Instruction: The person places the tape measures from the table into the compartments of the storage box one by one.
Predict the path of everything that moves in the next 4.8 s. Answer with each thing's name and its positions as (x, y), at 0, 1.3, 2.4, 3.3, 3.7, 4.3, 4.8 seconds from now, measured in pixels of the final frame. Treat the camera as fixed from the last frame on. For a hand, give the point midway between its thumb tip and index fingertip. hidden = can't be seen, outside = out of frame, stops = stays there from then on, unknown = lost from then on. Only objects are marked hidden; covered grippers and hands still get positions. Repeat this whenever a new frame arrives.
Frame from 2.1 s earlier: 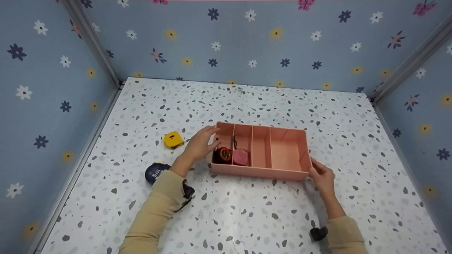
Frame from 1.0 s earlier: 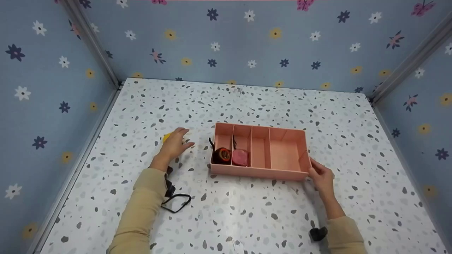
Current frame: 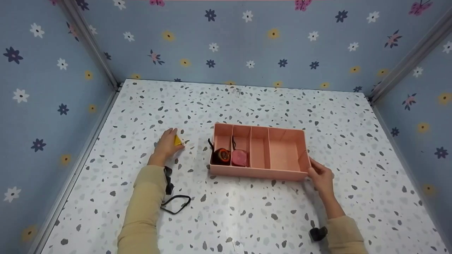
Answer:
yellow tape measure: (175, 141) (175, 138) (191, 136) (214, 140) (225, 143) (241, 148) (250, 149)
left hand: (175, 134) (174, 133) (190, 130) (212, 133) (223, 137) (240, 143) (250, 145)

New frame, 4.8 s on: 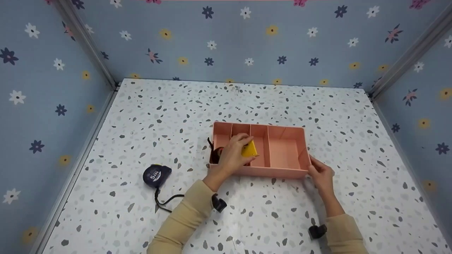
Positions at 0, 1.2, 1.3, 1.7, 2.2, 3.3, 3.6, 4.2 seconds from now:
yellow tape measure: (249, 149) (262, 148) (262, 148) (262, 148) (261, 149) (260, 151) stops
left hand: (250, 143) (263, 143) (263, 143) (264, 143) (262, 145) (261, 147) (261, 148) (258, 150)

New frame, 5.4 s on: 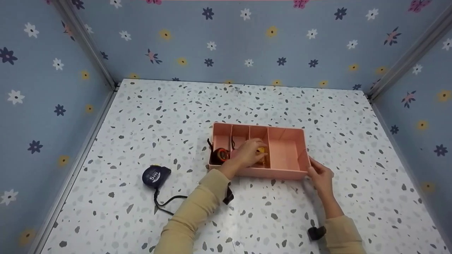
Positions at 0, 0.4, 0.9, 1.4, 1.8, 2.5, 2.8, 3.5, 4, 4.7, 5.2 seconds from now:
left hand: (262, 147) (261, 146) (255, 144) (239, 143) (227, 143) (206, 146) (196, 147) (171, 154) (160, 159) (156, 164) (156, 165)

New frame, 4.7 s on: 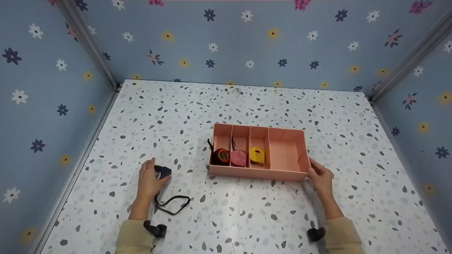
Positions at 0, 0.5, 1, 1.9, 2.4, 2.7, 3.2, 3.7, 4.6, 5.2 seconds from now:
navy blue tape measure with strap: (160, 174) (158, 174) (160, 174) (168, 168) (180, 162) (189, 159) (204, 154) (220, 152) (246, 151) (262, 151)
left hand: (157, 163) (157, 165) (159, 167) (168, 161) (180, 155) (188, 151) (204, 147) (221, 145) (246, 145) (262, 145)

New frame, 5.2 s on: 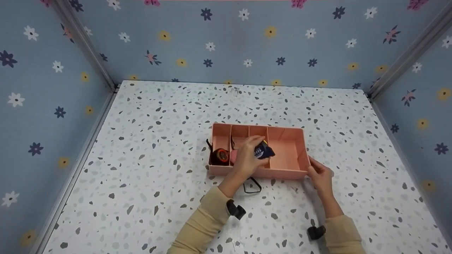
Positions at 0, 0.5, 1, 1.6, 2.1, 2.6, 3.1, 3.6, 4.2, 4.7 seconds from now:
navy blue tape measure with strap: (261, 150) (274, 151) (284, 150) (288, 148) (290, 148) (291, 150) (291, 151) (292, 154) stops
left hand: (261, 144) (274, 145) (282, 145) (286, 143) (287, 143) (287, 145) (286, 148) (285, 152) stops

